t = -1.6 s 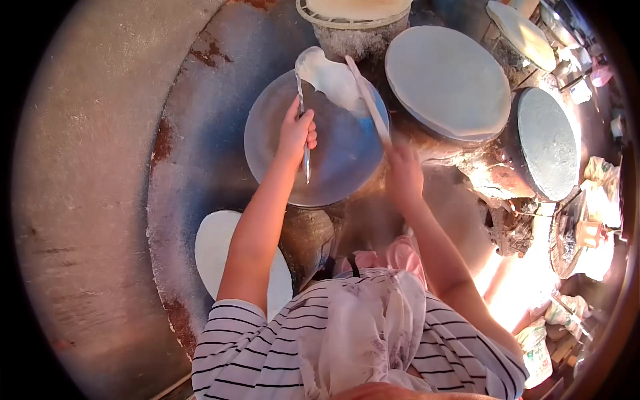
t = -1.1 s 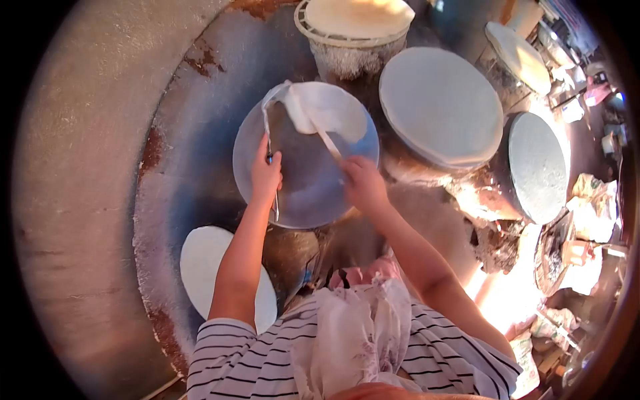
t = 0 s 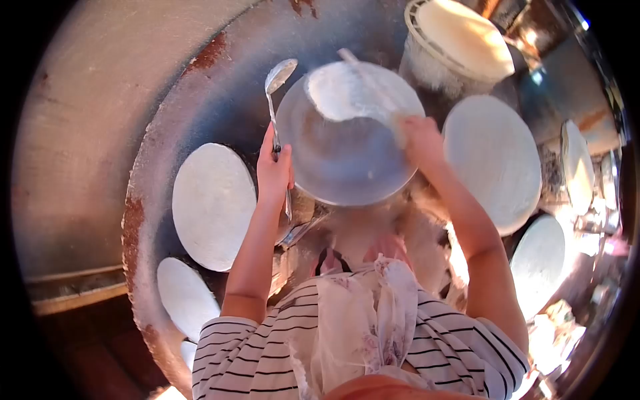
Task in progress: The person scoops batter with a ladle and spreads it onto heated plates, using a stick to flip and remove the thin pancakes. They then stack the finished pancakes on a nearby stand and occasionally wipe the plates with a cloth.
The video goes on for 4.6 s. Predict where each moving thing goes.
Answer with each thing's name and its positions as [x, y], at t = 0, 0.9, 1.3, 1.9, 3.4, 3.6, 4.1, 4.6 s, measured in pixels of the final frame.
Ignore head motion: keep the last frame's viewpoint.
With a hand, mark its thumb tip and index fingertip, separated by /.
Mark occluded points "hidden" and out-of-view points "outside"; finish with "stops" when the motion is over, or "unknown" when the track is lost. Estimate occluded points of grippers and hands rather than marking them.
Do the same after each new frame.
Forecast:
metal ladle: [273, 115] [314, 189] [356, 189] [328, 221] [187, 279] [218, 257] [323, 196] [385, 142]
long flat wooden stick: [376, 92] [353, 83] [340, 99] [394, 117] hidden [394, 206] [417, 177] [409, 158]
left hand: [289, 147]/[275, 125] [343, 228]/[318, 209] [371, 233]/[355, 208] [352, 264]/[330, 244] [227, 310]/[194, 283] [252, 296]/[224, 263] [343, 240]/[319, 199] [391, 183]/[375, 145]
right hand: [412, 140]/[402, 125] [401, 97]/[386, 93] [390, 107]/[377, 105] [424, 127]/[414, 126] [358, 255]/[358, 240] [404, 245]/[402, 232] [432, 217]/[424, 209] [416, 187]/[412, 167]

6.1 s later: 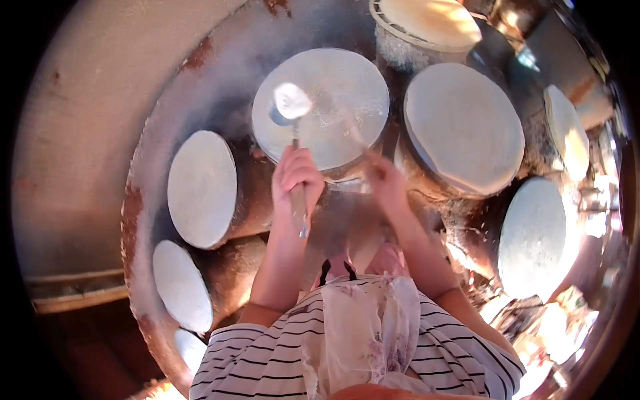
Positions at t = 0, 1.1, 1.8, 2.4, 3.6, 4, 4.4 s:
metal ladle: [296, 145] [271, 387] hidden hidden hidden hidden hidden
long flat wooden stick: [355, 133] [250, 319] [207, 196] [187, 118] [118, 182] [144, 132] [432, 68]
thin round pancake: [202, 188] [202, 188] [202, 188] [202, 188] [183, 195] [163, 201] [304, 175]
left hand: [287, 144]/[284, 164] [266, 389]/[271, 380] [125, 393]/[105, 364] [100, 296]/[94, 262] [143, 212]/[144, 210] [123, 240]/[122, 240] [186, 145]/[189, 135]
right hand: [365, 172]/[362, 153] [300, 329]/[286, 321] [257, 224]/[246, 210] [217, 155]/[224, 147] [156, 154]/[148, 150] [165, 148]/[163, 141] [423, 182]/[430, 172]

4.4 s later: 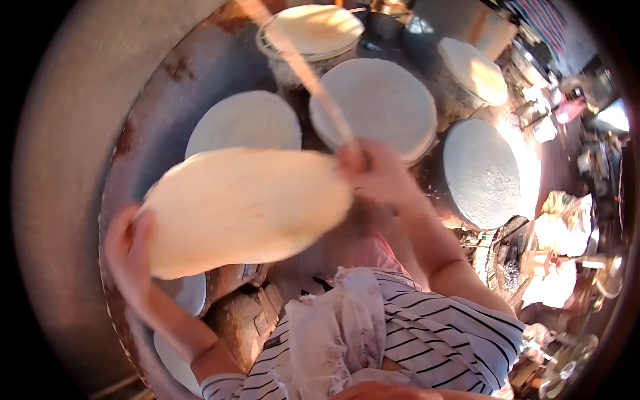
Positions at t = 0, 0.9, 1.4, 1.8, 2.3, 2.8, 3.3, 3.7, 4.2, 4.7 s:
long flat wooden stick: [308, 80] [411, 45] [463, 46] [554, 59] [520, 82] [475, 77] [311, 92] [215, 344] [171, 352] [148, 319]
thin round pancake: [245, 210] [377, 116] [412, 75] [508, 36] [477, 68] stops
thin round pancake: [175, 362] [175, 362] [175, 362] [175, 362] [175, 362] [175, 362] [175, 362] [175, 362] [197, 359] [194, 360]
left hand: [143, 217]/[143, 209] [351, 64]/[346, 65] [406, 14]/[400, 13] [487, 20]/[492, 17] [477, 113]/[473, 119] [467, 104]/[465, 102] outside outside [202, 397]/[202, 398] [191, 396]/[195, 397]
right hand: [338, 172]/[342, 161] [427, 84]/[433, 87] [462, 84]/[472, 86] [538, 67]/[536, 63] [504, 100]/[501, 93] [508, 101]/[504, 96] [347, 174]/[340, 170] [242, 329]/[232, 323] [191, 341]/[184, 335] [170, 315]/[166, 308]

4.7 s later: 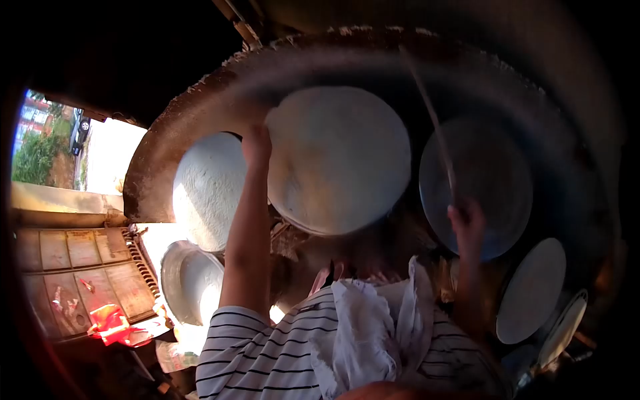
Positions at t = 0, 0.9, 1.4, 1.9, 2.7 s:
long flat wooden stick: [438, 135] [516, 129] [531, 371] hidden outside
thin round pancake: [337, 158] [383, 189] [479, 359] outside outside
left hand: [264, 127]/[261, 128] [334, 315]/[326, 302] outside unknown
right hand: [451, 203]/[457, 194] [489, 153]/[493, 130] [490, 385]/[493, 384] unknown

